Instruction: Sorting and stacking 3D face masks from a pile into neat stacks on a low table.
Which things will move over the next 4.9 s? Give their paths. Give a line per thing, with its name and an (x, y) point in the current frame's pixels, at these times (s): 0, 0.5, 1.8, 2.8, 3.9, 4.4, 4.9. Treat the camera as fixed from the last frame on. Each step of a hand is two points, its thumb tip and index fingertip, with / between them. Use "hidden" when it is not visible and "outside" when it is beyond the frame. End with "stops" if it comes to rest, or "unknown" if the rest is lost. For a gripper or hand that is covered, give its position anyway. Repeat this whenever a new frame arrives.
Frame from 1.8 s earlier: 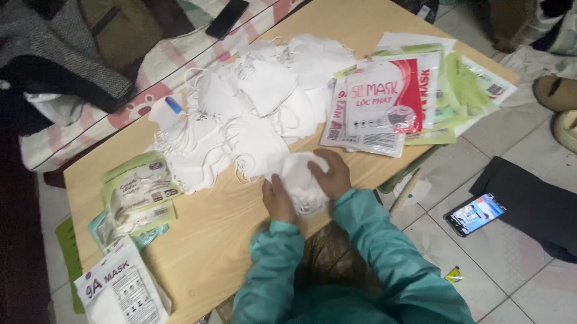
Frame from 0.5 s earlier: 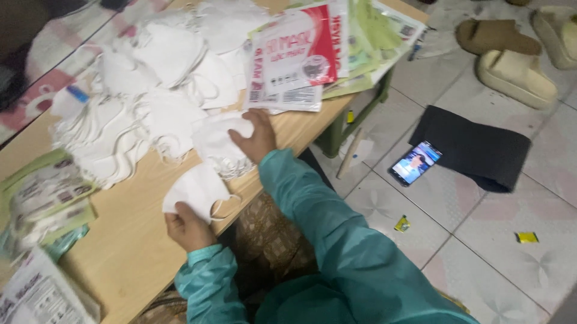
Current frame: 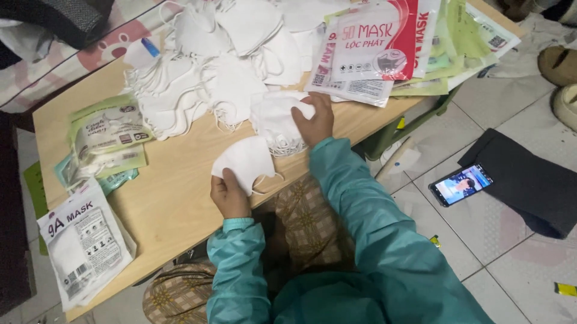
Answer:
stack of white face masks: (245, 162) (249, 164) (246, 166) (253, 176) (237, 178) stops
left hand: (225, 172)/(222, 163) (230, 173)/(225, 164) (231, 173)/(212, 162) (217, 178)/(224, 172) (219, 181)/(198, 168) (208, 181)/(220, 169) (218, 181)/(196, 168)
right hand: (293, 108)/(302, 103) (294, 110)/(304, 104) (315, 110)/(318, 106) (272, 148)/(270, 145) (264, 147)/(269, 126) (242, 160)/(241, 152) (256, 151)/(257, 131)

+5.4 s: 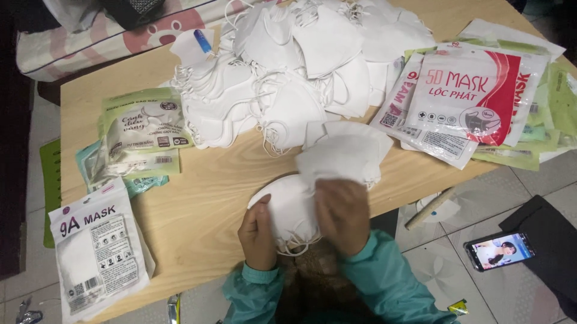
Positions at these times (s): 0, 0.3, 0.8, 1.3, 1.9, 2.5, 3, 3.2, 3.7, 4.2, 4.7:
left hand: (263, 210)/(270, 199) (263, 209)/(269, 202) (259, 211)/(265, 203) (259, 213)/(242, 192) (263, 213)/(247, 195) (258, 213)/(268, 221) (268, 212)/(253, 192) (269, 212)/(269, 200) (257, 212)/(269, 200) (269, 212)/(260, 193) (271, 213)/(269, 201)
right hand: (318, 200)/(316, 188) (284, 240)/(279, 229) (323, 206)/(331, 178) (379, 192)/(378, 182) (317, 196)/(326, 173) (285, 239)/(281, 228) (335, 172)/(341, 154) (342, 164)/(342, 156) (310, 205)/(306, 200) (330, 181)/(335, 160) (349, 174)/(352, 171)

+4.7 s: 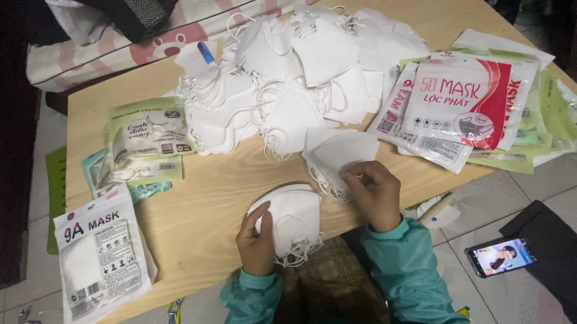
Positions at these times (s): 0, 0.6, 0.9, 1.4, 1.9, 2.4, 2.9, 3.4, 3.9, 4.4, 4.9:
stack of white face masks: (288, 221) (285, 221) (287, 218) (282, 214) (289, 216) (290, 218) (285, 215) (288, 213) (274, 225) (287, 212) (292, 214)
left hand: (269, 216)/(268, 205) (265, 216)/(263, 206) (265, 218)/(261, 202) (266, 214)/(267, 207) (266, 216)/(264, 202) (269, 217)/(268, 206) (259, 221)/(264, 208) (266, 216)/(257, 196) (254, 214)/(266, 206) (261, 212)/(264, 203) (269, 216)/(268, 202)
right hand: (345, 176)/(348, 174) (313, 198)/(313, 190) (337, 185)/(338, 179) (287, 238)/(286, 229) (338, 181)/(335, 173) (333, 182)/(332, 174) (296, 230)/(299, 224) (333, 177)/(336, 167) (301, 206)/(305, 209) (331, 172)/(337, 156) (351, 171)/(351, 160)

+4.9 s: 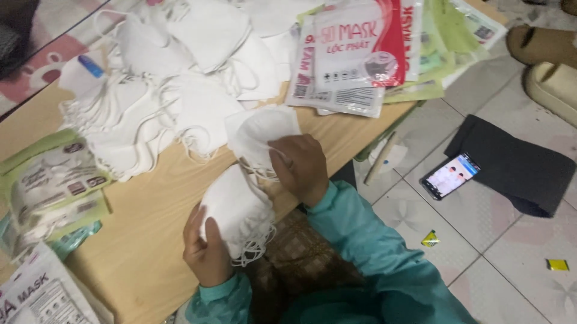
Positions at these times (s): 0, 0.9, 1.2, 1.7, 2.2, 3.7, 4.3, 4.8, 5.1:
stack of white face masks: (236, 214) (235, 215) (234, 215) (232, 216) (226, 208) (216, 168) (190, 172) (163, 176) (163, 176)
stack of white face masks: hidden hidden hidden hidden hidden (198, 209) (178, 231) (213, 221) (229, 210)
left hand: (213, 224)/(207, 211) (209, 228)/(206, 217) (209, 227)/(205, 217) (210, 228)/(209, 217) (209, 231)/(206, 219) (183, 226)/(182, 209) (157, 246)/(162, 220) (191, 232)/(191, 217) (205, 219)/(200, 210)
right hand: (274, 155)/(270, 144) (269, 182)/(259, 161) (264, 175)/(261, 154) (270, 160)/(267, 153) (241, 219)/(233, 214) (218, 246)/(210, 226) (210, 246)/(205, 194) (213, 174)/(206, 172) (245, 163)/(241, 144)

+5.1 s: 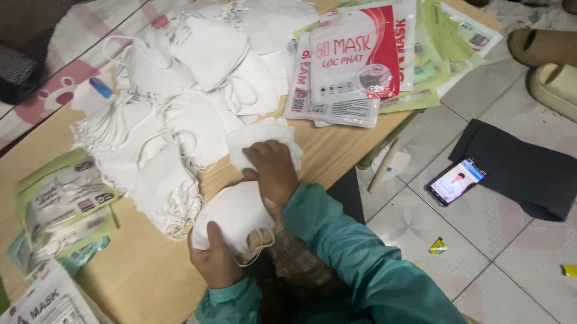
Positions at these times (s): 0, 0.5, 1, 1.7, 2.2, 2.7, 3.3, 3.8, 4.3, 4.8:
stack of white face masks: (234, 219) (240, 213) (232, 215) (243, 225) (243, 223) (245, 224) (247, 226) (245, 226) (238, 228) (243, 224)
left hand: (210, 228)/(205, 219) (218, 224)/(218, 215) (215, 228)/(204, 219) (220, 234)/(211, 220) (221, 233)/(215, 218) (223, 233)/(216, 219) (223, 233)/(216, 220) (223, 234)/(216, 220) (219, 233)/(215, 222) (219, 232)/(208, 217)
right hand: (248, 173)/(243, 154) (257, 165)/(251, 158) (243, 239)/(240, 229) (270, 176)/(267, 173) (256, 174)/(255, 167) (256, 173)/(256, 166) (250, 181)/(253, 160) (259, 177)/(253, 172) (240, 208)/(241, 208) (261, 171)/(260, 162)

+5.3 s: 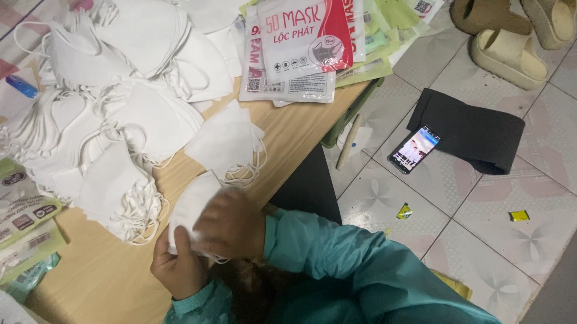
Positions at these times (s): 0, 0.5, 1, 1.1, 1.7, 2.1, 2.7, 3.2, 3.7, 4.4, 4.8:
stack of white face masks: (197, 212) (211, 218) (210, 218) (211, 221) (212, 221) (209, 221) (211, 224) (210, 217) stops
right hand: (195, 249)/(199, 232) (223, 164)/(219, 155) (225, 156)/(223, 151) (222, 176)/(219, 175) (221, 171)/(214, 154) (222, 163)/(219, 155) (205, 192)/(205, 189) (221, 161)/(219, 157) (226, 157)/(224, 156) (217, 149)/(212, 147) (220, 160)/(220, 147)

